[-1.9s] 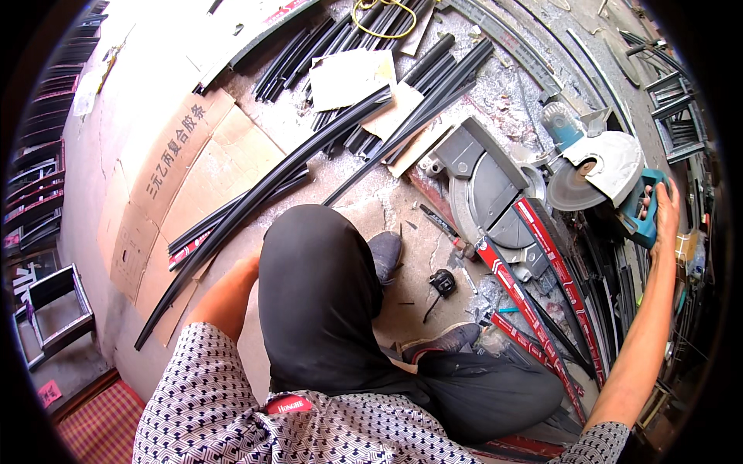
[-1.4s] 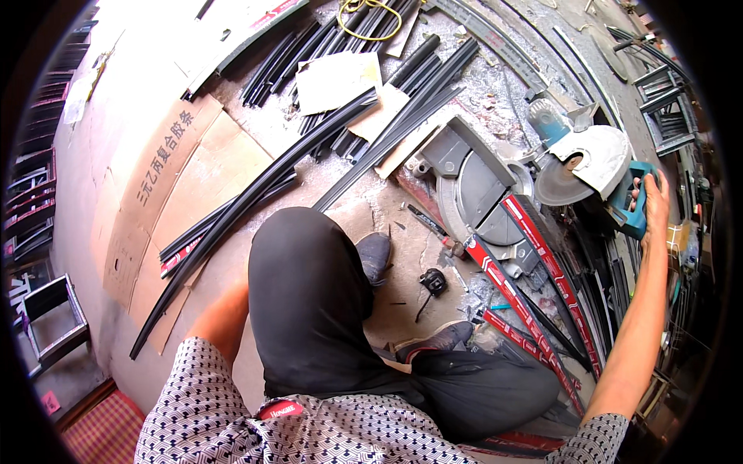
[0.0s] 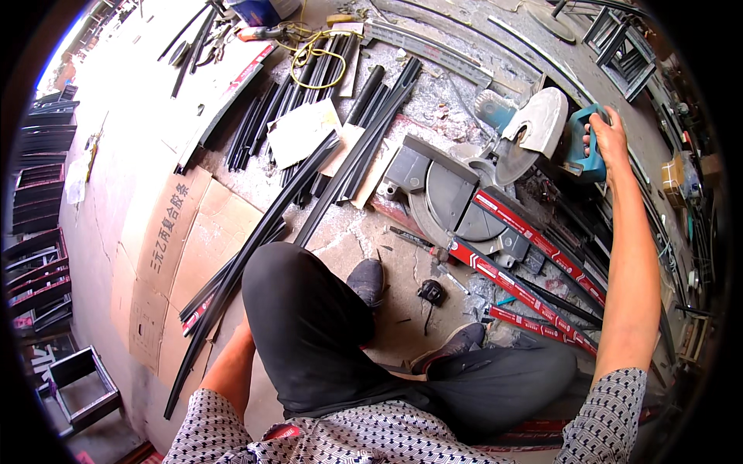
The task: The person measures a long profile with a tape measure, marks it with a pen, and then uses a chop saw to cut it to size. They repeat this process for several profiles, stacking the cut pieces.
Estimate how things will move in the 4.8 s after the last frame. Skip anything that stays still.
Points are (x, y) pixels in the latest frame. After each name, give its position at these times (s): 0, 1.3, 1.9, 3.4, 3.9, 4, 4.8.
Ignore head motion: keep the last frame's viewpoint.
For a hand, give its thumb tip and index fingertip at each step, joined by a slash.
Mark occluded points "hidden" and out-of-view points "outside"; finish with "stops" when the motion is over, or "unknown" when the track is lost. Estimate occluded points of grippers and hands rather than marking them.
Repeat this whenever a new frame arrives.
long dark metal profile with red film: (324, 203) (282, 165) (296, 217) hidden (648, 435) (640, 443) (625, 456)
teal and grey chop saw: (517, 157) (517, 177) stops
left hand: (280, 292)/(276, 285) (246, 293)/(241, 305) (239, 351)/(248, 354) unknown
right hand: (590, 114)/(600, 108) (409, 201)/(406, 147) (266, 274)/(242, 256) unknown

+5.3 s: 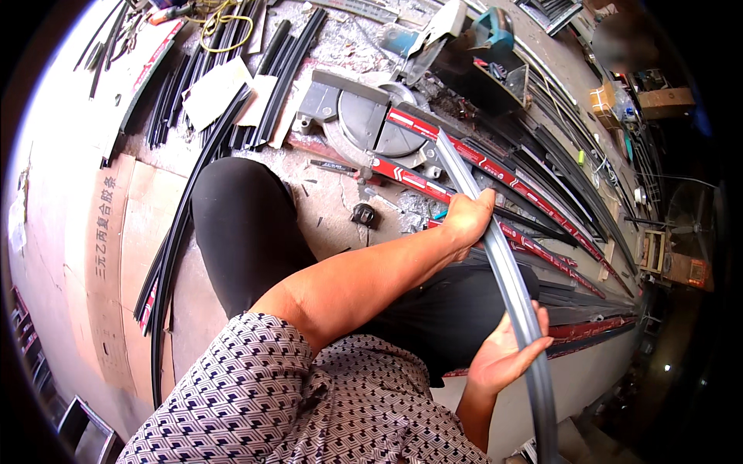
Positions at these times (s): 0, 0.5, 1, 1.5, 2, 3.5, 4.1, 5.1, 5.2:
long dark metal profile with red film: (506, 273) (445, 256) (428, 238) (417, 257) (424, 233) (401, 242) (398, 232) (399, 210) (398, 209)
teal and grey chop saw: (420, 75) (420, 75) (420, 75) (420, 75) (420, 75) (420, 75) (420, 75) (405, 77) (405, 79)
left hand: (491, 194)/(489, 215) (453, 206)/(437, 217) (445, 202)/(431, 215) (439, 200)/(429, 212) (441, 202)/(432, 215) (428, 195)/(418, 212) (423, 180)/(414, 193) (421, 172)/(411, 183) (421, 172)/(411, 183)
right hand: (551, 346)/(542, 310) (463, 293)/(482, 272) (419, 265)/(424, 269) (432, 253)/(411, 259) (343, 341)/(331, 323) (397, 275)/(386, 275) (424, 246)/(407, 254) (494, 16)/(493, 25) (492, 16)/(490, 24)

